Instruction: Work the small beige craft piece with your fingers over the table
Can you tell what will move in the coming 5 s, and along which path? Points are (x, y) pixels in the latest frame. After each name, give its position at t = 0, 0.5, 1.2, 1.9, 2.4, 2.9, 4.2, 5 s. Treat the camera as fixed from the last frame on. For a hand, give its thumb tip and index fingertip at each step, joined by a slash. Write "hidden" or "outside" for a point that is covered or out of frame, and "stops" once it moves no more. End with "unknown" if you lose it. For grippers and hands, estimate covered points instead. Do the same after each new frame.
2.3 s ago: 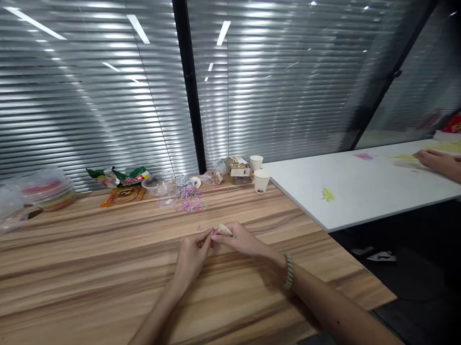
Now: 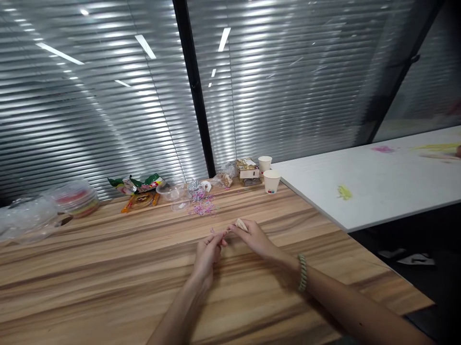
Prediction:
left hand: (226, 232)/(227, 238) (220, 235)/(225, 230) (224, 231)/(228, 234) (226, 232)/(231, 236) (224, 233)/(230, 230) (230, 233)/(230, 220) (235, 240)/(236, 225) (234, 236)/(234, 228)
right hand: (229, 226)/(232, 235) (232, 221)/(230, 227) (232, 222)/(233, 230) (230, 229)/(229, 233) (230, 231)/(229, 233) (228, 236)/(227, 234) (232, 229)/(233, 233) (228, 232)/(232, 235)

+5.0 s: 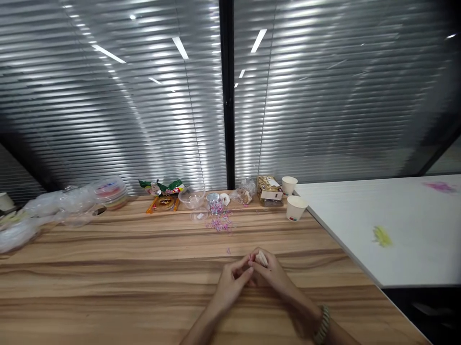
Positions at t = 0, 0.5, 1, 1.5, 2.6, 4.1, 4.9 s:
left hand: (255, 268)/(254, 255) (260, 275)/(254, 255) (252, 273)/(259, 265) (252, 267)/(260, 266) (252, 271)/(258, 264) (248, 273)/(256, 276) (245, 274)/(254, 277)

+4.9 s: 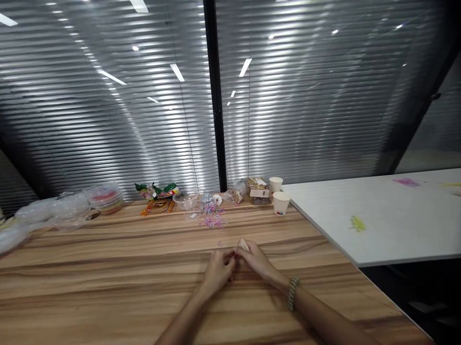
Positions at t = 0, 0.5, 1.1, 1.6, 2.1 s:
right hand: (234, 248)/(237, 253) (234, 250)/(237, 255) (234, 250)/(239, 258) (235, 257)/(236, 262) (235, 257)/(236, 263)

